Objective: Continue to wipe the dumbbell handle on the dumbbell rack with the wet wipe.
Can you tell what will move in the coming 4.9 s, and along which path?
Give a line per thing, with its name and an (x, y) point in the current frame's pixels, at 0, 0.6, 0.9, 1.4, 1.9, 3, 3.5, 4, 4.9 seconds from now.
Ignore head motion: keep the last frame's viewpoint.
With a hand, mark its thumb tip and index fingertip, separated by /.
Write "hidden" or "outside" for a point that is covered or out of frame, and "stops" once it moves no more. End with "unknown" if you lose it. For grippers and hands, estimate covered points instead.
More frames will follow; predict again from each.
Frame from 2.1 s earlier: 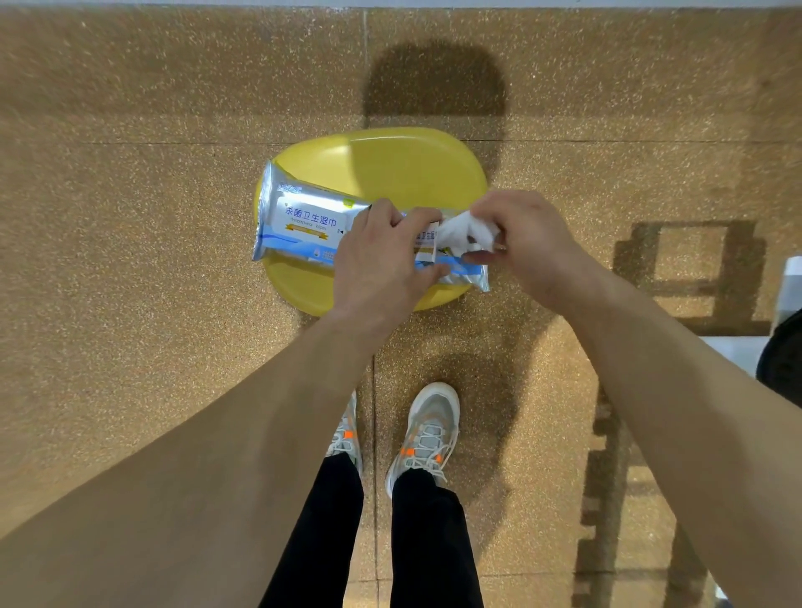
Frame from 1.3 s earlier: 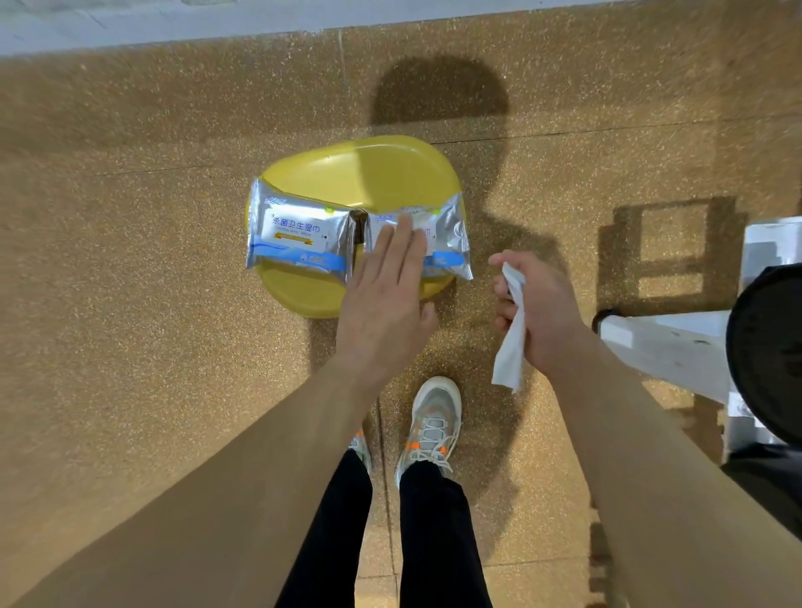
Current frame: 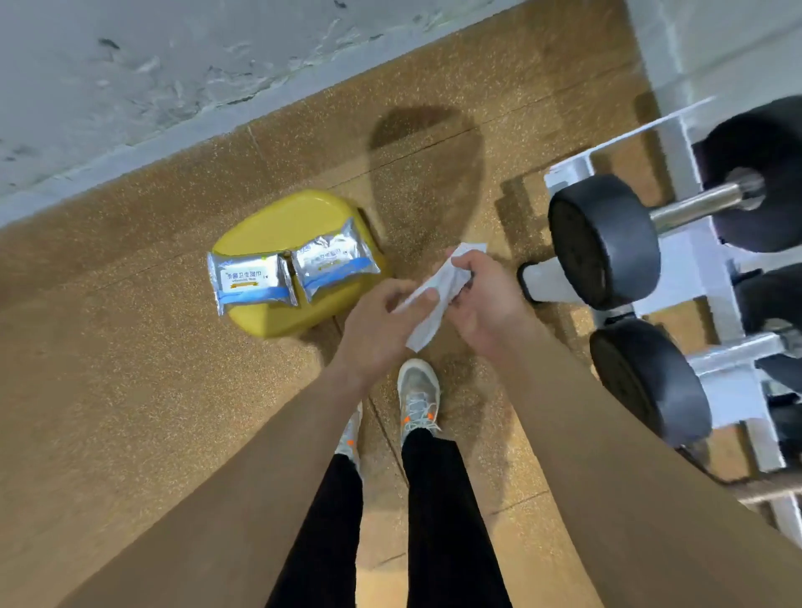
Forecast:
white wet wipe: (439, 295) outside hidden hidden hidden hidden hidden outside outside
left hand: (432, 285)/(432, 296) outside unknown
right hand: (451, 266)/(444, 261) outside unknown

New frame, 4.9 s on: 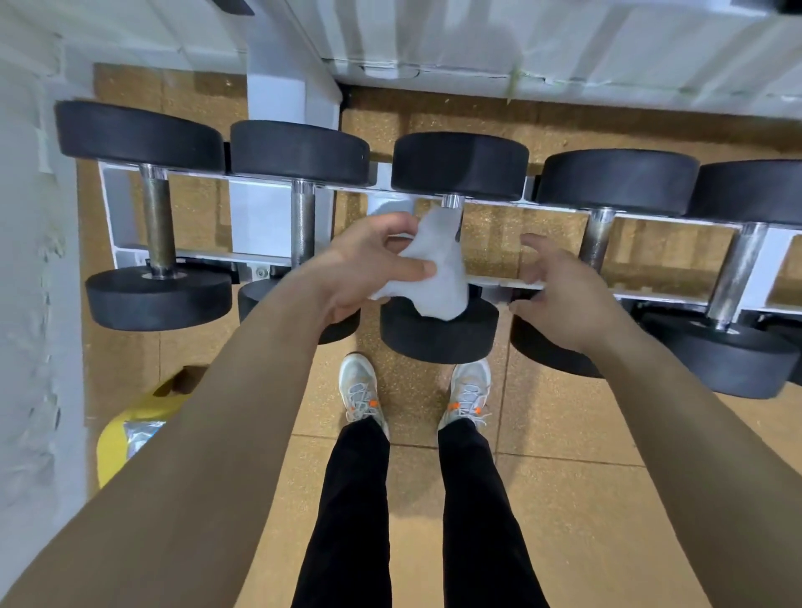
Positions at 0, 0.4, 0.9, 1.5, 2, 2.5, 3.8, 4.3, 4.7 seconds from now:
white wet wipe: (435, 267) (457, 294) (459, 281) (452, 254) (456, 241) (441, 238) (439, 235) (431, 233) (433, 259)
left hand: (429, 277)/(433, 250) (448, 309)/(454, 298) (409, 231)/(415, 234) (411, 246)/(399, 229) (405, 206)/(396, 207) (398, 261)/(400, 254) (399, 256)/(407, 262) stops
right hand: (507, 302)/(512, 231) (499, 278)/(483, 269) (489, 244)/(485, 255) (500, 234)/(507, 206) (518, 228)/(535, 198) (437, 235)/(456, 229) (424, 219)/(428, 225) (412, 202)/(427, 205) (416, 248)/(414, 253)

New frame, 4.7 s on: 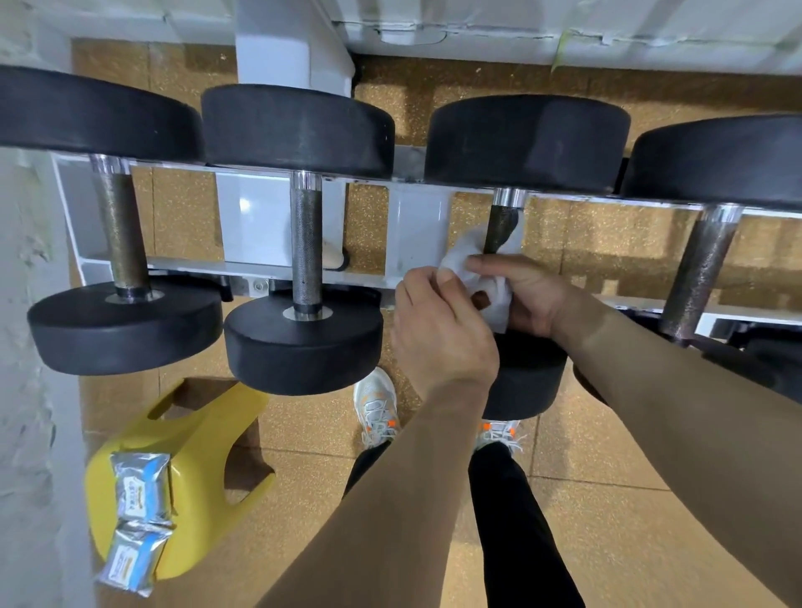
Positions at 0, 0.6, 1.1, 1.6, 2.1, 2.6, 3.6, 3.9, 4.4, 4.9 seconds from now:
white wet wipe: (481, 278) (486, 239) (490, 260) (491, 251) (474, 244) (487, 278) (498, 265) (500, 265) (505, 263) (505, 254)
left hand: (440, 273)/(445, 281) (436, 275)/(443, 281) (436, 273)/(442, 279) (436, 275)/(443, 281) (437, 274)/(444, 280) (450, 264)/(467, 296) (486, 225)/(492, 251) (475, 250)/(471, 273) (530, 268)/(484, 248) (548, 205)/(539, 214)
right hand: (458, 264)/(454, 269) (458, 202)/(464, 201) (446, 268)/(468, 261) (489, 231)/(474, 237) (447, 205)/(473, 219) (454, 264)/(453, 266) (508, 266)/(513, 247) (512, 275)/(504, 252) (543, 284)/(517, 267) (563, 292)/(548, 282)

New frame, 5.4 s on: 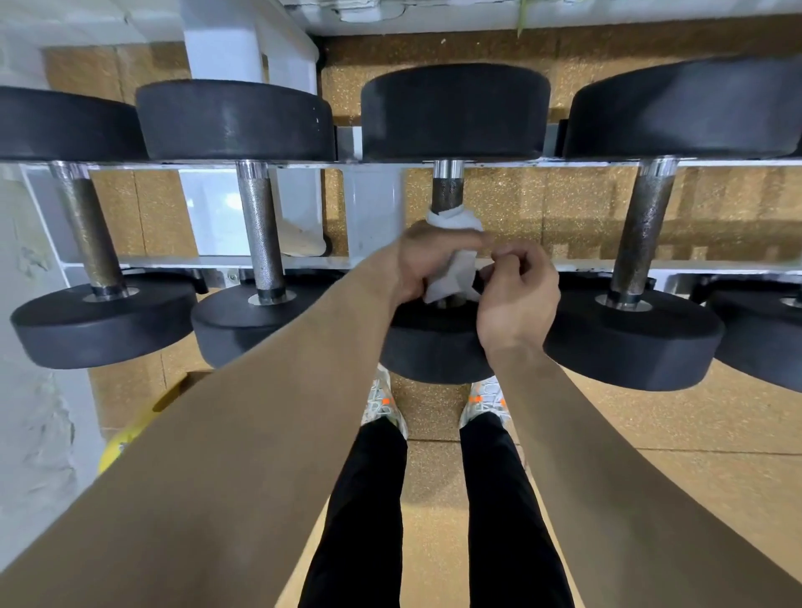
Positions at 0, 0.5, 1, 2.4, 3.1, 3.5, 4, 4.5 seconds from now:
white wet wipe: (452, 255) (448, 211) (455, 224) (454, 261) (450, 194) (450, 266) (462, 218) (448, 258)
left hand: (492, 244)/(478, 244) (470, 220)/(456, 226) (500, 181)/(485, 194) (490, 260)/(480, 257) (477, 197)/(461, 210) (487, 256)/(474, 258) (491, 182)/(464, 201) (485, 238)/(468, 241)

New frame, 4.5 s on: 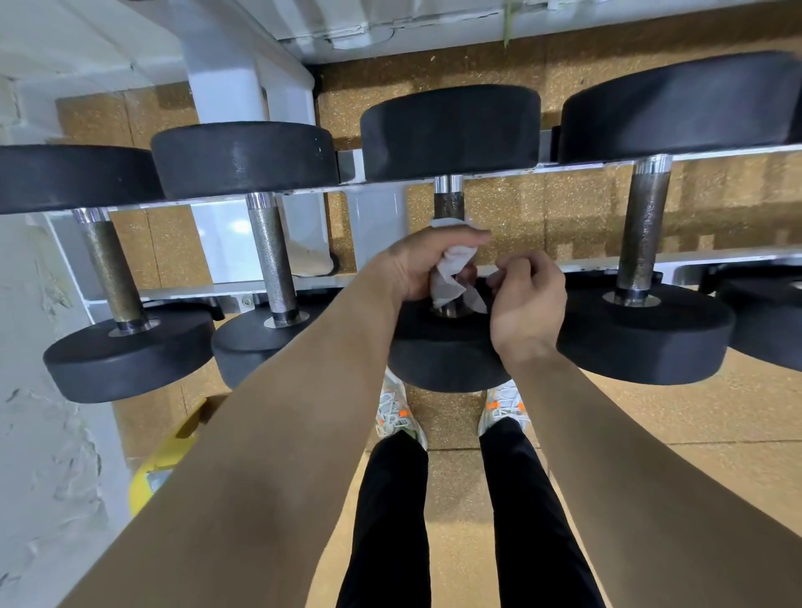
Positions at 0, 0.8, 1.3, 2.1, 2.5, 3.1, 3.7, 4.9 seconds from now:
white wet wipe: (454, 267) (444, 275) (545, 307) (661, 249) (645, 219) (622, 219) (629, 203) (611, 213)
left hand: (488, 246)/(472, 250) (461, 275)/(446, 293) (542, 327)/(534, 288) (592, 257)/(574, 221) (592, 236)/(563, 215) (567, 245)/(572, 243) (572, 234)/(570, 244) (573, 236)/(580, 249)
right hand: (522, 265)/(500, 268) (510, 261)/(490, 268) (583, 272)/(555, 271) (740, 208)/(706, 227) (736, 189)/(743, 190) (593, 175)/(596, 191) (578, 233)/(601, 233) (591, 176)/(606, 186)

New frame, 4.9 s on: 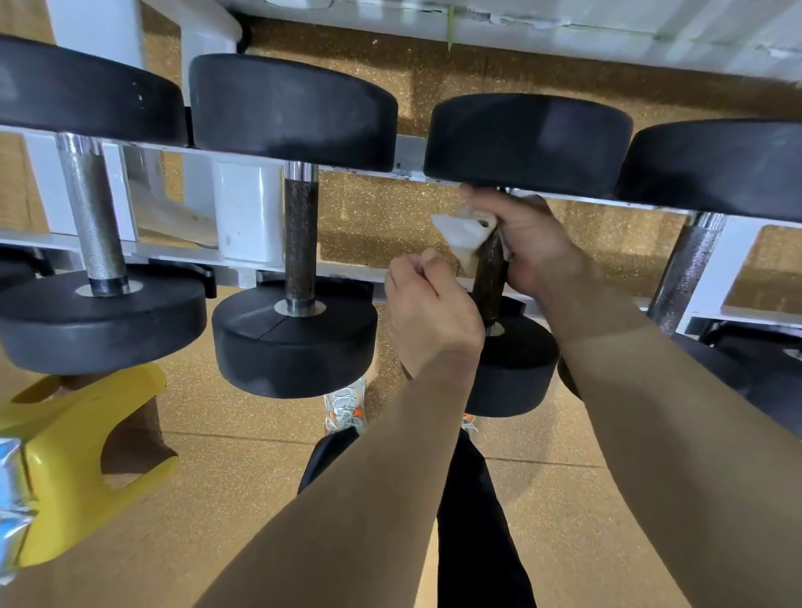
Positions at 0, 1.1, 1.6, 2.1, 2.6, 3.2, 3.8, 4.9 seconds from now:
white wet wipe: (466, 237) (479, 266) (494, 264) (496, 269) (498, 249) (501, 233) (505, 248) (501, 278)
left hand: (421, 253)/(433, 268) (430, 239)/(440, 264) (474, 242)/(460, 246) (486, 277)/(464, 257) (449, 214)/(430, 217) (522, 248)/(478, 240) (545, 211)/(531, 229) (542, 283)/(512, 291)
right hand: (452, 195)/(463, 209) (456, 243)/(461, 247) (537, 256)/(516, 249) (511, 267)/(509, 255) (564, 227)/(563, 229) (560, 276)/(554, 268) (564, 277)/(548, 275) (570, 269)/(547, 283)

